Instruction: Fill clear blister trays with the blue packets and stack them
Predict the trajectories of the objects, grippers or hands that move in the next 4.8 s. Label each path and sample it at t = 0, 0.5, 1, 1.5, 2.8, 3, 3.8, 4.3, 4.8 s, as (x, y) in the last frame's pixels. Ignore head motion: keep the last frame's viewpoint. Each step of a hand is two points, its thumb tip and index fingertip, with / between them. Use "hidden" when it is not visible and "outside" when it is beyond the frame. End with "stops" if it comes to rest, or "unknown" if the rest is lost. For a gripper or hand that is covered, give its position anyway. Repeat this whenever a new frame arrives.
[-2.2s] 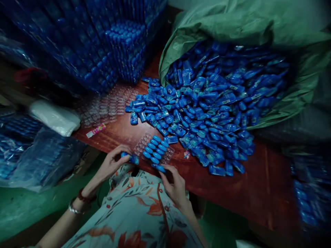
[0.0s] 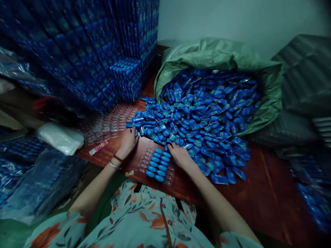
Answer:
blue packet: (136, 133) (136, 149) (145, 148) (146, 150) (150, 151) (150, 150) (148, 145) stops
blue packet: (168, 148) (181, 158) (182, 165) (180, 162) (175, 158) (175, 157) (174, 152) stops
blue packet: hidden hidden hidden hidden hidden hidden hidden (132, 152) (148, 148)
blue packet: hidden hidden hidden hidden hidden hidden hidden (184, 162) (176, 156)
left hand: (138, 136)/(136, 129) (133, 149)/(135, 147) (143, 146)/(144, 144) (144, 150)/(144, 147) (145, 151)/(148, 152) (147, 155)/(149, 156) (150, 133)/(147, 130) (131, 151)/(128, 146) (142, 153)/(150, 147)
right hand: (175, 151)/(168, 146) (183, 160)/(184, 154) (183, 162)/(183, 159) (182, 163)/(183, 162) (180, 161)/(175, 158) (175, 159)/(172, 158) (178, 143)/(179, 141) (187, 164)/(184, 158) (179, 161)/(174, 155)

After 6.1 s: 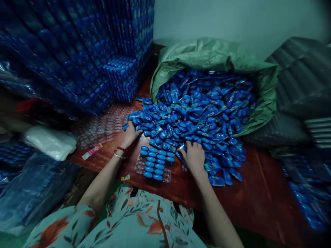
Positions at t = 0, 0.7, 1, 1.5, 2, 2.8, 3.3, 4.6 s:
blue packet: (126, 127) (134, 159) (141, 157) stops
blue packet: (183, 149) (189, 162) (172, 165) (169, 164) stops
blue packet: hidden hidden hidden hidden hidden hidden (127, 141) (141, 161)
blue packet: hidden hidden hidden hidden hidden (193, 163) (170, 170) (168, 167)
left hand: (142, 130)/(135, 123) (132, 160)/(130, 157) (136, 160)/(142, 157) (136, 160)/(144, 159) (135, 165)/(146, 160) (153, 136)/(158, 127) (124, 145)/(126, 140) (133, 161)/(140, 156)
right hand: (180, 148)/(188, 143) (189, 163)/(191, 158) (176, 168)/(174, 165) (173, 167)/(166, 164) (170, 168)/(167, 161) (194, 160)/(195, 156) (177, 176)/(168, 170) (180, 159)/(180, 154)

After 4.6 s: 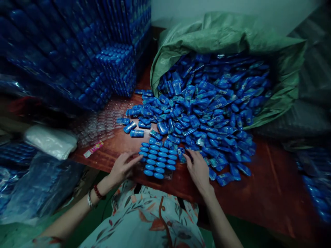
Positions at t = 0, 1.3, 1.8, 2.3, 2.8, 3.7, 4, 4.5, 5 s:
blue packet: hidden (130, 165) (138, 163) stops
blue packet: (182, 156) (170, 173) (166, 171) (169, 170) stops
blue packet: hidden hidden hidden hidden hidden hidden hidden (129, 134) (121, 165)
blue packet: hidden hidden hidden hidden hidden hidden (168, 141) (172, 144) (176, 142)
left hand: (134, 159)/(141, 153) (125, 169)/(125, 164) (134, 167)/(142, 163) (134, 163)/(136, 165) (137, 168)/(145, 164) (153, 133)/(156, 129) (153, 131)/(154, 132) (132, 139)/(134, 128) (124, 165)/(121, 161)
right hand: (183, 155)/(184, 150) (179, 181)/(168, 172) (172, 177)/(164, 173) (174, 175)/(166, 169) (172, 173)/(166, 169) (176, 162)/(172, 157) (172, 143)/(167, 139) (173, 145)/(168, 140) (178, 146)/(176, 143)

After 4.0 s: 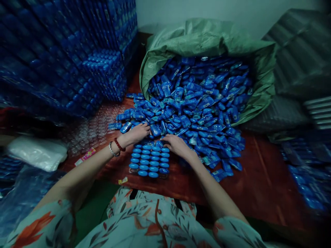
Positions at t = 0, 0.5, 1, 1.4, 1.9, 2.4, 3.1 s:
blue packet: hidden (122, 139) (115, 171) (129, 174) (133, 177) (132, 173) (131, 169)
blue packet: (161, 143) (165, 146) (169, 144) (181, 177) (163, 181) (159, 177) (160, 173)
left hand: (146, 134)/(148, 135) (125, 144)/(127, 132) (117, 171)/(115, 167) (125, 178)/(131, 169) (127, 183)/(136, 172) (126, 177)/(134, 169) (130, 174)/(134, 163)
right hand: (166, 145)/(160, 141) (167, 147)/(162, 143) (172, 147)/(169, 144) (180, 178)/(180, 175) (169, 186)/(163, 178) (162, 179)/(159, 172) (161, 176)/(160, 167)

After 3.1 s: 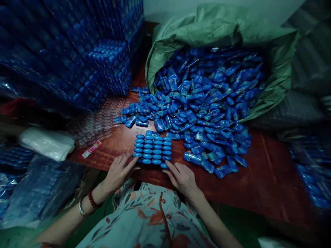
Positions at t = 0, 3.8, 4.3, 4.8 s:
clear blister tray: (153, 152) (116, 100) (98, 38) (97, 33)
left hand: (136, 165)/(140, 155) (103, 105)/(102, 102) (87, 35)/(76, 49) (113, 41)/(108, 24)
right hand: (166, 169)/(164, 160) (131, 90)/(135, 70) (160, 114)/(159, 112) unknown

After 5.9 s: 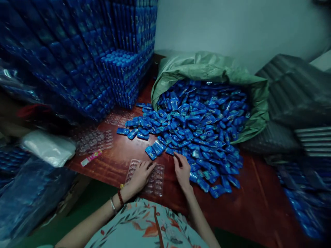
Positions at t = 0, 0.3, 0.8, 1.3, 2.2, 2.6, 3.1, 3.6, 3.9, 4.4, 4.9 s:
clear blister tray: (146, 178) (157, 176) (157, 176) (157, 176) (157, 176) (157, 176) (157, 176) (158, 177) (158, 171) stops
blue packet: (151, 153) (153, 151) (151, 150) (141, 152) (154, 163) hidden hidden hidden (157, 156) stops
blue packet: (170, 152) (170, 151) (161, 152) (166, 165) (161, 164) (161, 164) (162, 163) (162, 161) (163, 160) stops
left hand: (149, 171)/(157, 164) (153, 153)/(156, 149) (152, 151)/(150, 148) (139, 154)/(141, 148) (147, 163)/(153, 161) (153, 162)/(155, 162) (148, 163)/(154, 162) (153, 163)/(156, 162) (156, 158)/(161, 151) (157, 145)/(160, 142) (143, 144)/(151, 140)
right hand: (173, 158)/(171, 152) (171, 150)/(167, 149) (163, 154)/(161, 151) (172, 175)/(165, 171) (172, 168)/(162, 161) (165, 165)/(160, 164) (167, 164)/(162, 160) (164, 165)/(159, 160) (165, 161)/(160, 154) (163, 138)/(159, 134) (162, 141)/(159, 135)

